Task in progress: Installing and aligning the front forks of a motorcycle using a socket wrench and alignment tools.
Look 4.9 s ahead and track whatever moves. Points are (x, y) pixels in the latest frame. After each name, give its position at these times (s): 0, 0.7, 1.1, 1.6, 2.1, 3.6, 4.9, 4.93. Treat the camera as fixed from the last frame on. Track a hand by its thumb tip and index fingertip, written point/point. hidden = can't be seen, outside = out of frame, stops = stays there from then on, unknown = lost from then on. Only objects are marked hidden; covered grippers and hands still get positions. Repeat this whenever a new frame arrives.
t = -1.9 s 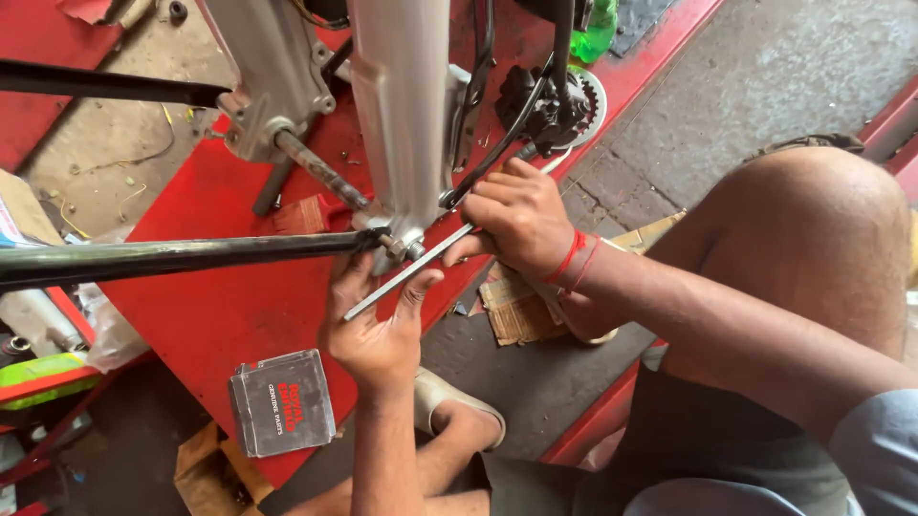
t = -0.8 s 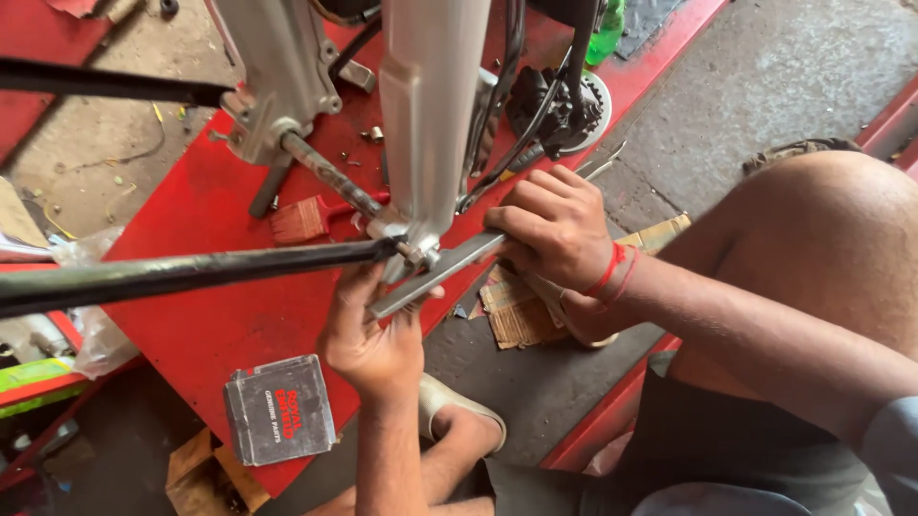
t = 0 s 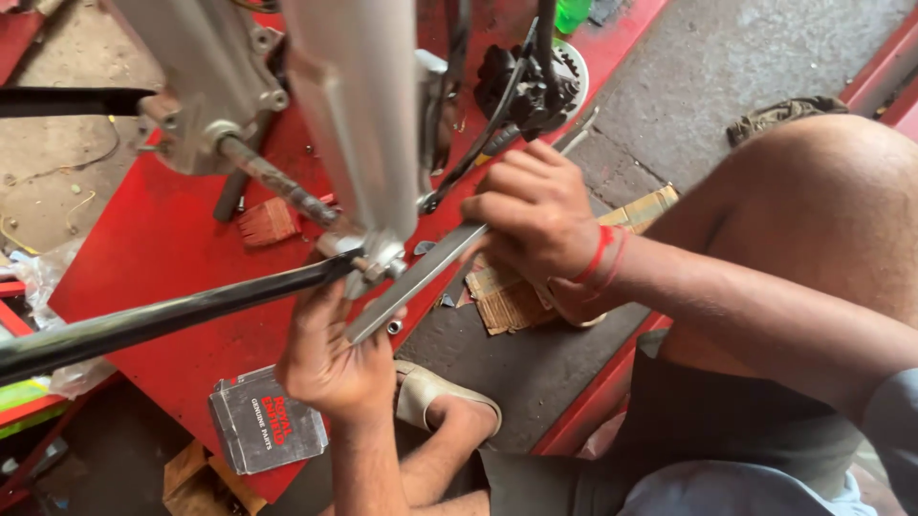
flat metal file: (456, 244) (471, 277) (403, 291) (415, 295) (418, 300) (490, 284) (401, 297) (400, 301)
left hand: (382, 287)/(342, 269) (407, 293)/(349, 276) (471, 296)/(362, 265) (443, 294)/(349, 272) (430, 314)/(332, 293) (430, 271)/(353, 276) (406, 292)/(366, 278) (408, 291)/(366, 276)
right hand: (457, 257)/(468, 210) (485, 290)/(478, 328) (416, 306)/(397, 336) (440, 297)/(408, 319) (457, 296)/(438, 302) (521, 290)/(481, 320) (437, 290)/(412, 309) (436, 294)/(419, 313)

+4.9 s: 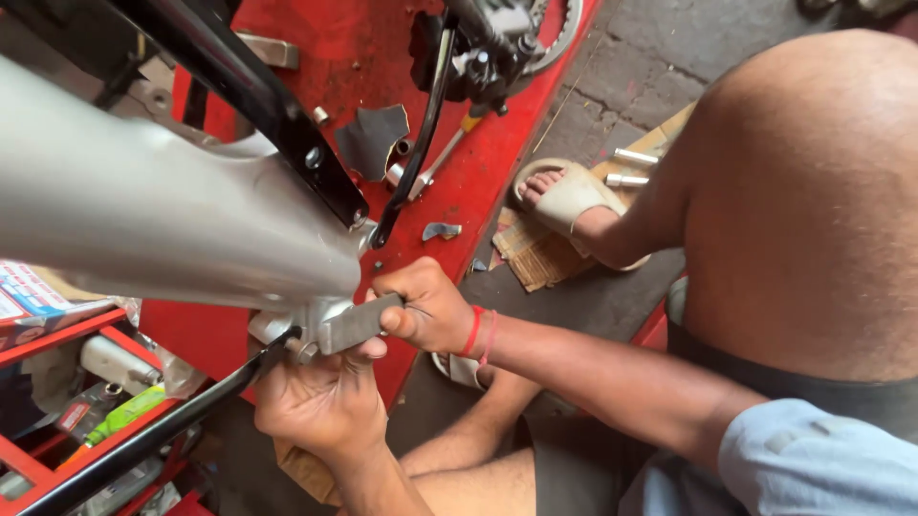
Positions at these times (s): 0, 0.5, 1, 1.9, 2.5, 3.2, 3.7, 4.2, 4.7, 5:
flat metal file: (366, 321) (383, 318) (435, 289) (363, 318) (370, 324) (360, 342) (414, 299) (417, 306) (367, 318) (361, 322)
left hand: (357, 323)/(312, 319) (363, 330)/(317, 322) (352, 322)/(286, 305) (366, 332)/(317, 319) (356, 333)/(316, 322) (342, 338)/(298, 321) (341, 339)/(300, 312) (358, 326)/(293, 310) (358, 335)/(333, 333) (354, 331)/(324, 322)
right hand: (387, 319)/(399, 317) (400, 324)/(403, 321) (453, 293)/(442, 310) (382, 323)/(356, 333) (384, 327)/(370, 329) (376, 345)/(391, 350) (425, 316)/(424, 337) (433, 312)/(420, 331) (383, 328)/(385, 330) (374, 329)/(371, 330)

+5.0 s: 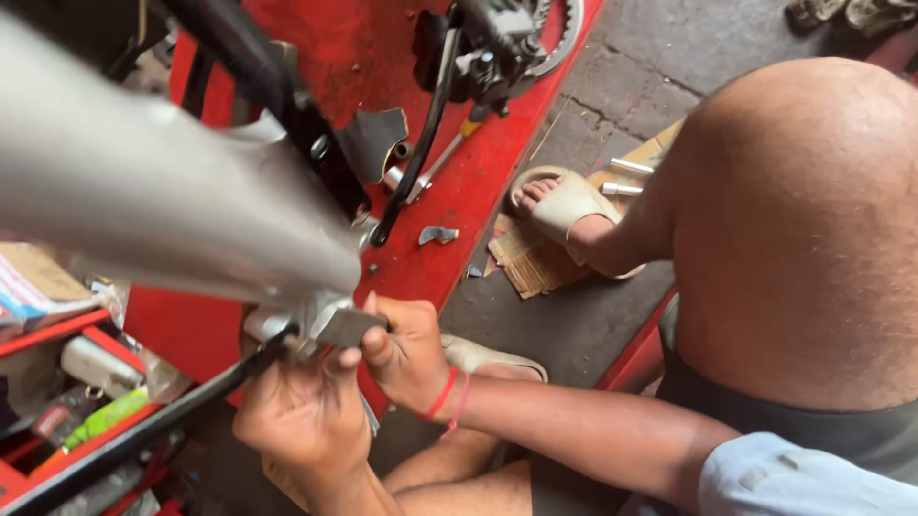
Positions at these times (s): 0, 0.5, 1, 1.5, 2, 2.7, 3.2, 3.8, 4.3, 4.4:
flat metal file: (356, 328) (412, 305) (376, 327) (374, 321) (365, 316) (363, 329) (352, 315) (434, 281) (390, 310) (381, 313)
left hand: (349, 337)/(318, 327) (312, 354)/(295, 317) (353, 352)/(306, 320) (356, 341)/(309, 318) (359, 338)/(300, 306) (354, 342)/(314, 320) (353, 351)/(311, 317) (345, 336)/(290, 320) (370, 347)/(314, 320) (363, 344)/(311, 318)
right hand: (370, 335)/(365, 337) (421, 326)/(435, 332) (384, 337)/(418, 313) (375, 339)/(394, 331) (367, 333)/(373, 329) (368, 345)/(372, 335) (343, 329)/(343, 321) (441, 298)/(433, 309) (403, 329)/(435, 327) (394, 329)/(426, 332)

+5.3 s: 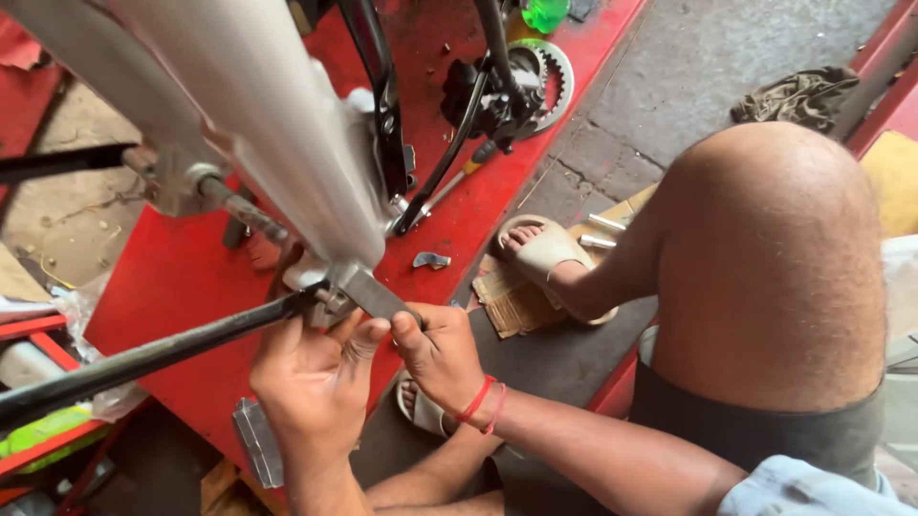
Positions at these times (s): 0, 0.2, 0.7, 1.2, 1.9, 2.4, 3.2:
flat metal file: (383, 301) (392, 294) (390, 289) (387, 276) (402, 283) (401, 281) (478, 276)
left hand: (377, 313)/(336, 272) (378, 311)/(336, 274) (382, 302)/(332, 257) (365, 301)/(306, 248) (365, 302)/(300, 243) (358, 298)/(294, 240) (360, 304)/(299, 249)
right hand: (396, 313)/(400, 341) (402, 305)/(403, 332) (397, 304)/(417, 339) (401, 303)/(419, 336) (412, 307)/(433, 333) (409, 302)/(421, 328) (479, 298)/(470, 315)

